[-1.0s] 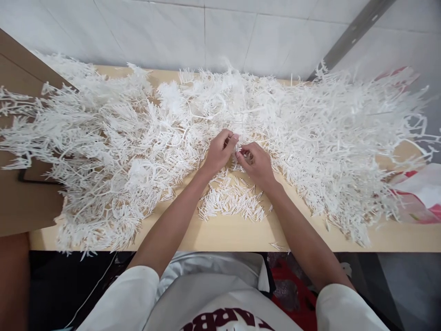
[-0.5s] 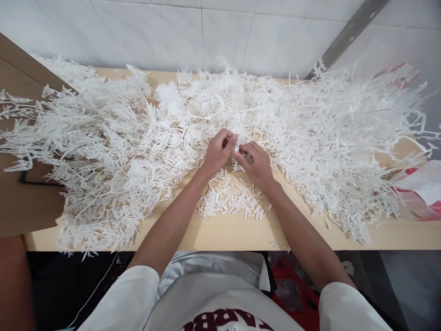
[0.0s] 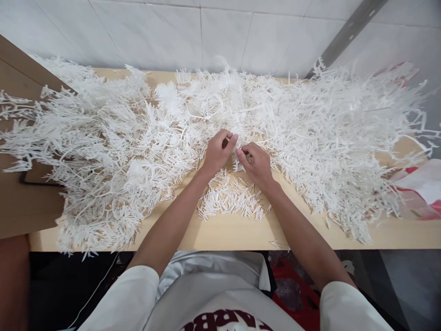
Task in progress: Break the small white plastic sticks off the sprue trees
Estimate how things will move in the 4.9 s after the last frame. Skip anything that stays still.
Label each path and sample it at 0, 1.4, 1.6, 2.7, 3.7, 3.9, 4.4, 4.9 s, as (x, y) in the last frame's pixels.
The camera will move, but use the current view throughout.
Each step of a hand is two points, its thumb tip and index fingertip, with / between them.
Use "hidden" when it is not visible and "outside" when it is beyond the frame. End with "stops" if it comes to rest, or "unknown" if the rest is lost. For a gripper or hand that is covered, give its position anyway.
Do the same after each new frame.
small white plastic sprue piece: (236, 148) (236, 145) (236, 145) (234, 149) (241, 140) (240, 141) (245, 145) (243, 144)
left hand: (240, 135)/(231, 145) (233, 130)/(227, 142) (237, 132)/(230, 144) (236, 132)/(230, 144) (242, 138)/(237, 131) (243, 143)/(235, 140) (247, 145)/(240, 141) (241, 142)/(243, 142)
right hand: (236, 151)/(239, 156) (242, 153)/(238, 150) (236, 150)/(237, 149) (235, 162)/(231, 158) (246, 142)/(246, 139) (243, 144)/(247, 140) (254, 139)/(253, 139) (238, 146)/(242, 142)

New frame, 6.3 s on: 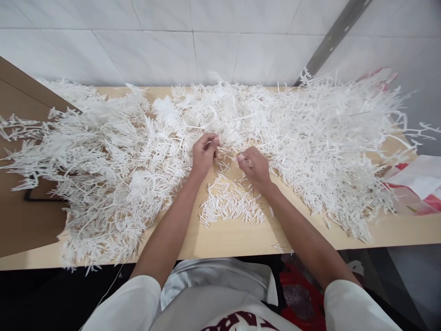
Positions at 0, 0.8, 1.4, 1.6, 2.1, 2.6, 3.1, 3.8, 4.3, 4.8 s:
small white plastic sprue piece: (243, 160) (238, 149) (239, 151) (239, 151) (240, 153) (242, 158) (242, 155) (239, 150) (239, 152) (237, 158)
left hand: (220, 136)/(220, 140) (239, 150)/(239, 146) (238, 149)/(235, 152) (238, 149)/(235, 151) (237, 149)/(237, 154) (228, 142)/(227, 145) (239, 152)/(238, 150) (236, 147)/(236, 148) (238, 150)/(235, 152) (231, 143)/(227, 152)
right hand: (238, 157)/(237, 162) (241, 149)/(240, 147) (237, 152)/(238, 145) (236, 153)/(237, 146) (234, 153)/(238, 156) (236, 156)/(237, 158) (240, 150)/(239, 147) (233, 154)/(238, 146) (235, 152)/(236, 154) (236, 159)/(233, 161)

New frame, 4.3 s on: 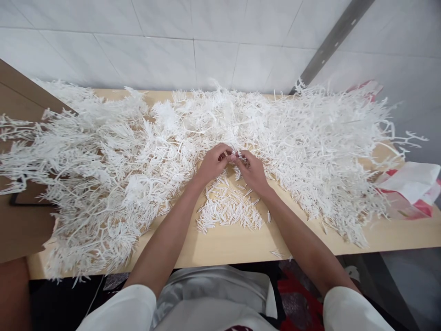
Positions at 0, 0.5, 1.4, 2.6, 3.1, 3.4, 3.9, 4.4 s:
left hand: (237, 154)/(233, 156) (230, 148)/(226, 156) (240, 158)/(235, 159) (236, 156)/(238, 154) (232, 161)/(230, 161) (232, 161)/(231, 160) (233, 160)/(232, 160) (238, 158)/(235, 159)
right hand: (234, 157)/(235, 158) (235, 163)/(232, 165) (238, 155)/(238, 151) (237, 158)/(237, 149) (236, 160)/(230, 151) (237, 160)/(228, 154) (238, 158)/(230, 152) (238, 158)/(234, 147)

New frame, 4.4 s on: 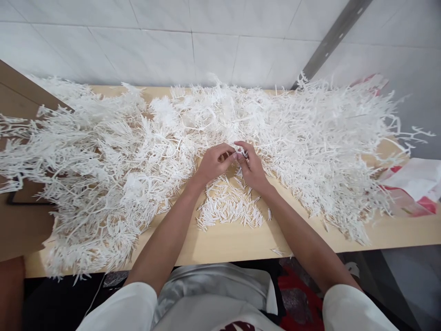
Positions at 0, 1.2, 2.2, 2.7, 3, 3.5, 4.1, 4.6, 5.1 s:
small white plastic sprue piece: (240, 152) (238, 157) (233, 161) (241, 151) (240, 153) (239, 156) (242, 160) (242, 161) (245, 153)
left hand: (238, 155)/(235, 157) (238, 155)/(233, 160) (235, 151)/(230, 158) (236, 153)/(241, 147) (239, 155)/(238, 153) (232, 160)/(234, 159) (234, 161)/(236, 162) (232, 163)/(235, 164) (238, 158)/(242, 153)
right hand: (238, 155)/(234, 144) (232, 160)/(233, 167) (234, 165)/(233, 170) (239, 153)/(241, 160) (238, 154)/(241, 161) (235, 157)/(237, 163) (241, 159)/(244, 166) (241, 161)/(245, 167) (243, 153)/(248, 162)

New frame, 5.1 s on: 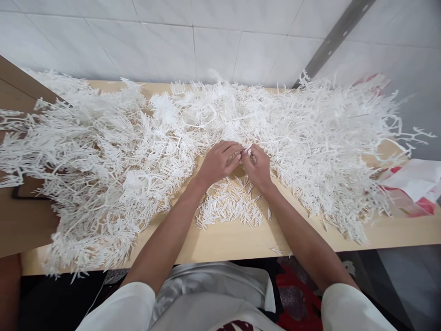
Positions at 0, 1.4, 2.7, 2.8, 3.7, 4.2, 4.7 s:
left hand: (239, 156)/(243, 151) (235, 161)/(235, 161) (239, 156)/(239, 155) (238, 156)/(236, 158) (236, 157)/(237, 155) (237, 158)/(234, 163) (238, 160)/(233, 166)

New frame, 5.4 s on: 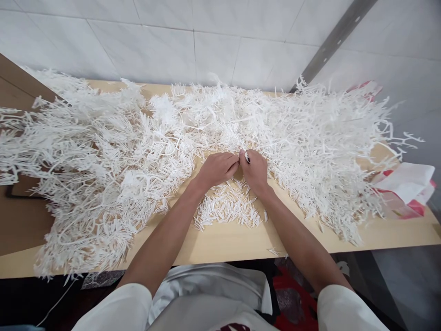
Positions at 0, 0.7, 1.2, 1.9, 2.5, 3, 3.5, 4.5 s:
small white plastic sprue piece: (245, 156) (256, 155) (238, 156) hidden hidden hidden hidden hidden
white branched plastic sprue tree: hidden hidden hidden (234, 147) (233, 151) (240, 154) (236, 153) (246, 157)
left hand: (237, 163)/(233, 168) (230, 161)/(236, 162) (242, 160)/(238, 148) (218, 134)/(217, 134) (225, 139)/(225, 141) (235, 152)/(233, 148) (239, 160)/(234, 154) unknown
right hand: (240, 150)/(246, 164) (249, 147)/(248, 158) (238, 166)/(237, 140) (229, 161)/(231, 146) (239, 158)/(233, 150) (237, 156)/(236, 153) (242, 151)/(243, 151) (240, 153)/(237, 154)

